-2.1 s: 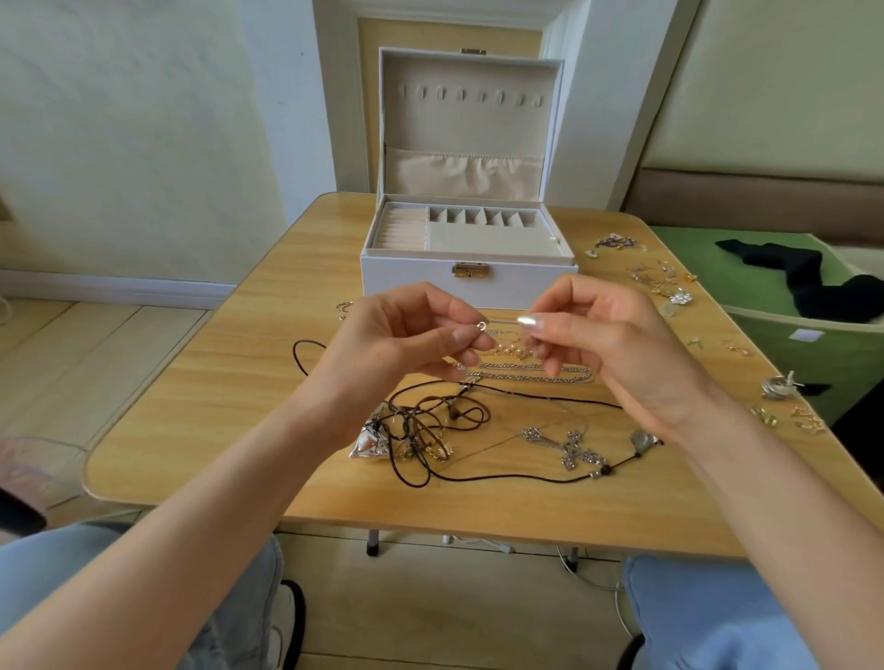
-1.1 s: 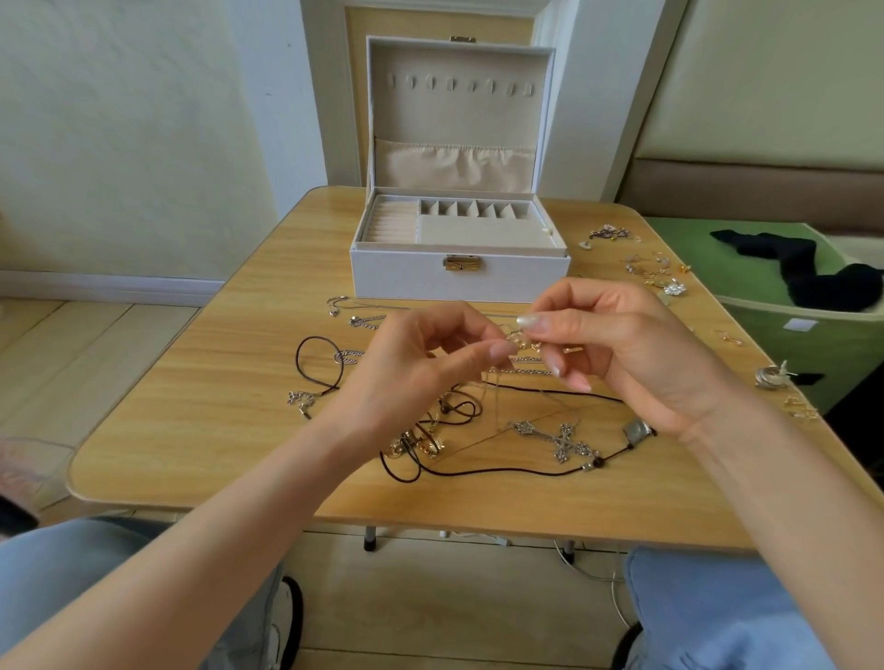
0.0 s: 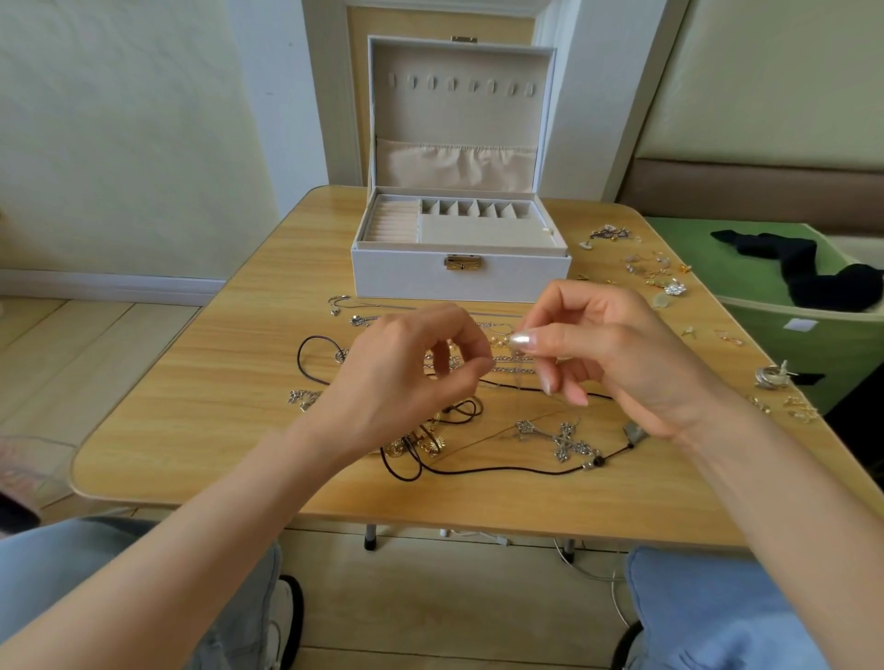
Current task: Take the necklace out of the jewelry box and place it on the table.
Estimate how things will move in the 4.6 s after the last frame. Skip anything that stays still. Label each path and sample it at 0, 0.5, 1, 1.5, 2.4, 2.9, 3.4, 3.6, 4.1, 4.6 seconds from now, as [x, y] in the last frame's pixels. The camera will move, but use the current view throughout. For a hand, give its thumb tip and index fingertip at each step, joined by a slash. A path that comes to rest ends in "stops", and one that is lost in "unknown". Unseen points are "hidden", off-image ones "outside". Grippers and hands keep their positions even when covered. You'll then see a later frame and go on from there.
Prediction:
left hand: [497, 367]/[488, 364] [504, 364]/[493, 362] [480, 356]/[475, 354] [494, 358]/[472, 325] [489, 345]/[483, 349] [478, 354]/[476, 358] [497, 366]/[491, 376] [499, 367]/[492, 377] [496, 362]/[490, 373] [493, 362]/[489, 371]
right hand: [511, 347]/[526, 347] [504, 354]/[518, 356] [480, 359]/[481, 353] [489, 355]/[489, 351] [493, 343]/[501, 347] [492, 348]/[500, 352] [513, 314]/[510, 309] [507, 320]/[506, 315] [510, 318]/[509, 315] [523, 312]/[517, 308]

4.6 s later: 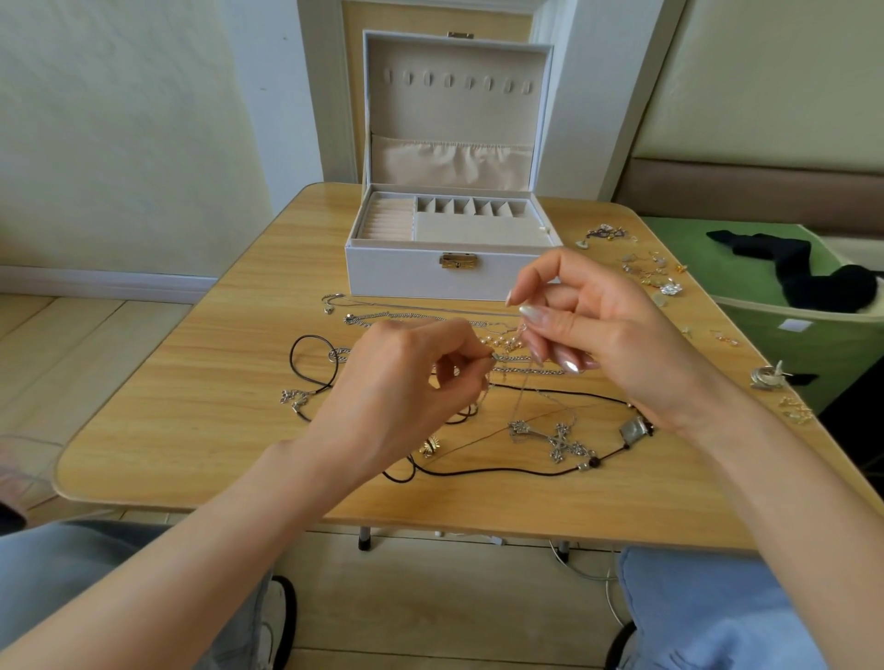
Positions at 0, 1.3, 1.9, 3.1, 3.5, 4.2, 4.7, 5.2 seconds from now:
thin silver chain necklace with cross pendant: [547, 431] [629, 296] [580, 246] [552, 276] [550, 284] [548, 294] [546, 304] [546, 304]
black cord necklace with silver bow pendant: [361, 424] [361, 424] [361, 424] [361, 424] [361, 424] [361, 424] [357, 446] [380, 426]
black cord necklace with beads and rectangular pendant: [546, 468] [546, 468] [546, 468] [546, 468] [546, 468] [546, 468] [517, 463] [500, 448]
brown cord necklace with gold charms: [430, 446] [430, 446] [430, 446] [430, 446] [430, 446] [430, 446] [409, 424] [415, 409]
left hand: [488, 362]/[484, 370] [334, 255]/[328, 251] [358, 253]/[338, 260] [350, 279]/[331, 283] [350, 290]/[337, 277] [398, 392]/[393, 371] [386, 427]/[386, 411] [395, 367]/[392, 363]
right hand: [519, 311]/[513, 307] [585, 296]/[582, 298] [576, 269]/[570, 262] [559, 285]/[564, 287] [563, 294]/[565, 292] [528, 328]/[510, 316] [464, 392]/[473, 386] [460, 362]/[450, 343]

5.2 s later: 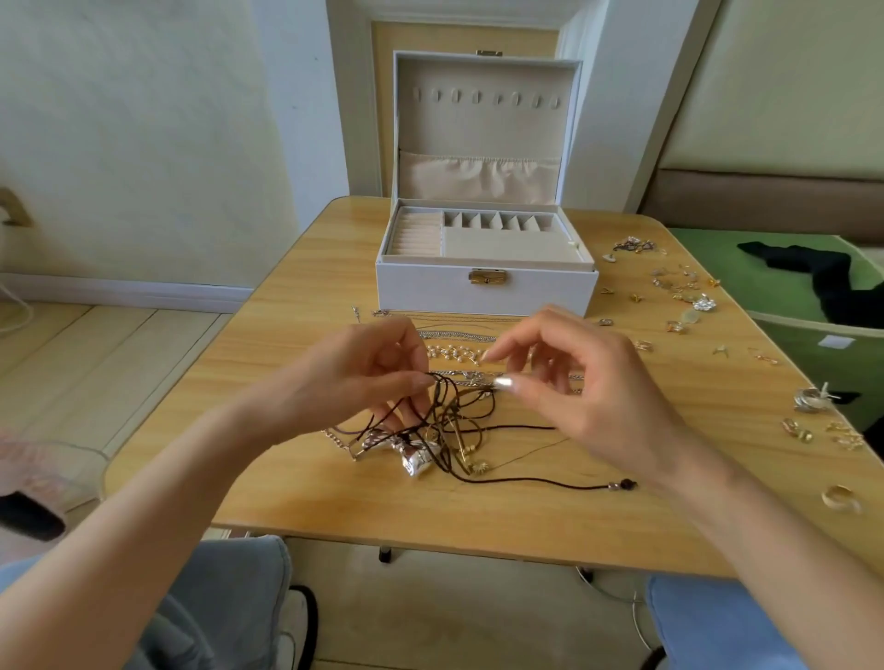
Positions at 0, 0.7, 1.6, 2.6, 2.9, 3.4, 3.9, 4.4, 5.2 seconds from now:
black cord necklace with silver bow pendant: [414, 445] [423, 456] [534, 290] [559, 352] [589, 421] [487, 395] [585, 440] [588, 432] [602, 429]
black cord necklace with beads and rectangular pendant: [539, 472] [629, 448] [629, 448] [503, 475] [497, 476] [510, 495] [503, 491] [499, 474] [505, 472]
brown cord necklace with gold charms: [460, 435] hidden [490, 438] [367, 412] [380, 427] [466, 451] [471, 439] [454, 342] [460, 382]
left hand: [429, 386]/[426, 382] [406, 446]/[414, 432] [486, 373]/[490, 371] [416, 335]/[413, 344] [437, 363]/[430, 369] [476, 400]/[501, 376] [457, 382]/[458, 375] [407, 303]/[403, 312] [441, 325]/[436, 346]
right hand: [496, 383]/[486, 363] [391, 489]/[420, 449] [558, 274]/[527, 281] [591, 336]/[606, 358] [600, 410]/[605, 416] [472, 427]/[456, 354] [499, 384]/[500, 386] [500, 381]/[506, 379] [516, 370]/[518, 361]

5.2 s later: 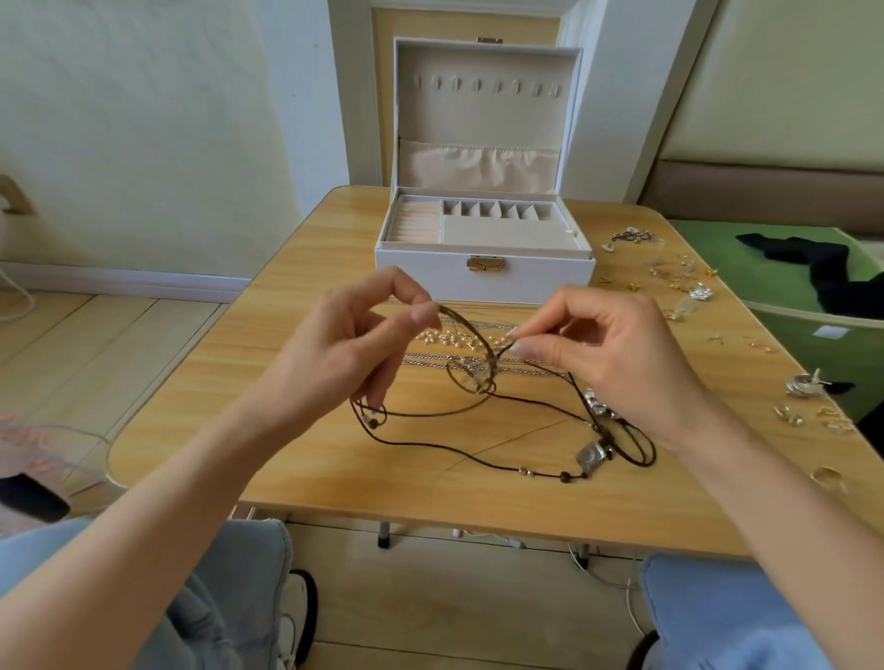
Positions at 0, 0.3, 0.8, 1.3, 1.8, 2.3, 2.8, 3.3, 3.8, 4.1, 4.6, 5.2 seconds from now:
black cord necklace with silver bow pendant: [594, 407] [499, 355] [491, 384] [501, 391] [489, 393] [578, 410] [586, 413] [566, 415] [541, 422] [594, 432] [664, 330] [553, 279]
black cord necklace with beads and rectangular pendant: [497, 442] [490, 458] [490, 458] [490, 458] [490, 458] [490, 458] [490, 458] [490, 458] [466, 440] [432, 428] [438, 432] [438, 432]
brown cord necklace with gold charms: [456, 362] [466, 390] [444, 366] [459, 357] [475, 374] [467, 320] [469, 336] [469, 366] [348, 346] [292, 363] [293, 387] [259, 383]
left hand: [438, 305]/[433, 327] [468, 346]/[465, 363] [428, 308]/[423, 338] [456, 327]/[463, 348] [467, 361]/[480, 382] [418, 334]/[412, 360] [425, 343]/[422, 359] [464, 382]/[463, 379] [344, 261]/[347, 316] [269, 296]/[249, 333] [272, 350]/[265, 354] [485, 325]/[492, 314]
right hand: [511, 350]/[513, 342] [479, 369]/[475, 359] [489, 372]/[480, 370] [497, 387]/[478, 377] [457, 415]/[466, 376] [506, 340]/[507, 340] [544, 301]/[528, 297] [495, 332]/[481, 322] [548, 419]/[540, 397] [607, 440]/[595, 415] [755, 247]/[760, 219] [586, 263]/[561, 240]

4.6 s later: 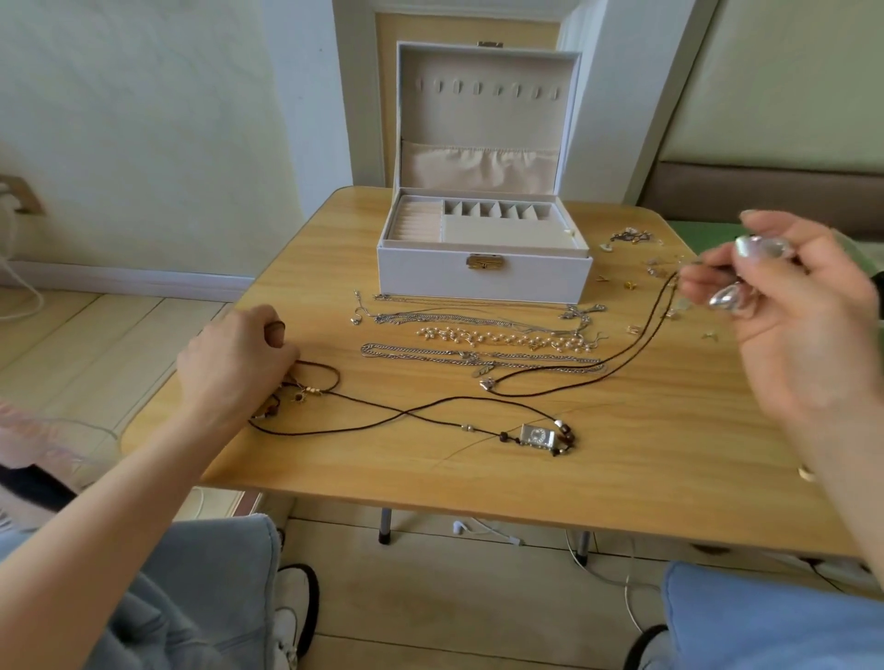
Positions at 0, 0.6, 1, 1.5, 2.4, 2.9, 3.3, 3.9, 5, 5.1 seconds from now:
black cord necklace with silver bow pendant: [656, 325] [547, 272] [561, 393] [550, 390] stops
black cord necklace with beads and rectangular pendant: [421, 414] [421, 414] [421, 414] [421, 414] [493, 318] [513, 426] [542, 442] [557, 418] [552, 426] [551, 426]
brown cord necklace with gold charms: [297, 380] [267, 366] [267, 366] [267, 366] [281, 336] [370, 411] [396, 439] [389, 423] stops
left hand: [277, 344]/[271, 348] [482, 319]/[489, 308] [387, 356]/[375, 359] [472, 466]/[482, 380] [301, 262]/[314, 269] [403, 327]/[426, 341] [466, 333]/[513, 367] [464, 383]/[464, 373] [450, 385]/[395, 399] [457, 396]/[390, 403]
right hand: [742, 244]/[747, 217] [578, 258]/[555, 237] [593, 392]/[600, 366] [512, 440]/[528, 425] [678, 272]/[679, 271] [574, 425]/[586, 424] [453, 390]/[456, 332] [541, 314]/[518, 338] [525, 317]/[499, 328] [525, 316]/[490, 326]

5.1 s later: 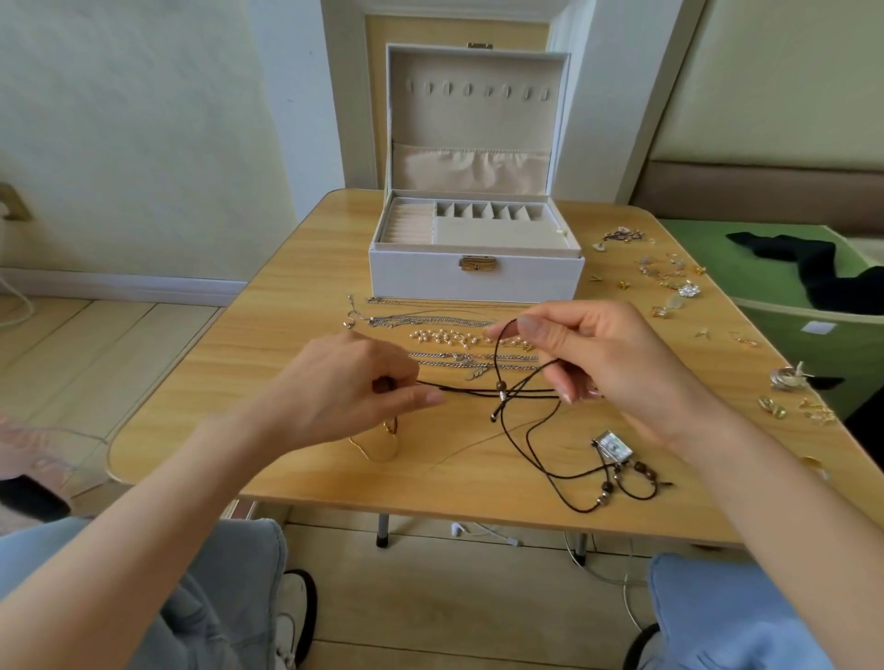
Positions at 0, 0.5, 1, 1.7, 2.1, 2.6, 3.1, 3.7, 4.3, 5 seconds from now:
black cord necklace with beads and rectangular pendant: [543, 428] [537, 436] [461, 387] [456, 425] stops
brown cord necklace with gold charms: [380, 426] [406, 414] [378, 391] [397, 397] [377, 356] [388, 305] [416, 263] [443, 278] [478, 404] [473, 425]
left hand: [449, 399]/[382, 408] [467, 371]/[467, 373] [295, 329]/[288, 348] [372, 388]/[352, 384] [364, 286]/[347, 295] [372, 234]/[362, 241] [313, 166]/[301, 175] [336, 218]/[330, 242] [436, 358]/[461, 297] [494, 348]/[483, 309]
right hand: [516, 318]/[482, 328] [491, 365]/[481, 332] [577, 430]/[571, 418] [418, 379]/[436, 397] [419, 375]/[433, 378] [378, 358]/[406, 321] [469, 247]/[463, 257] [555, 241]/[539, 275] [555, 493]/[560, 447] [495, 379]/[515, 338]

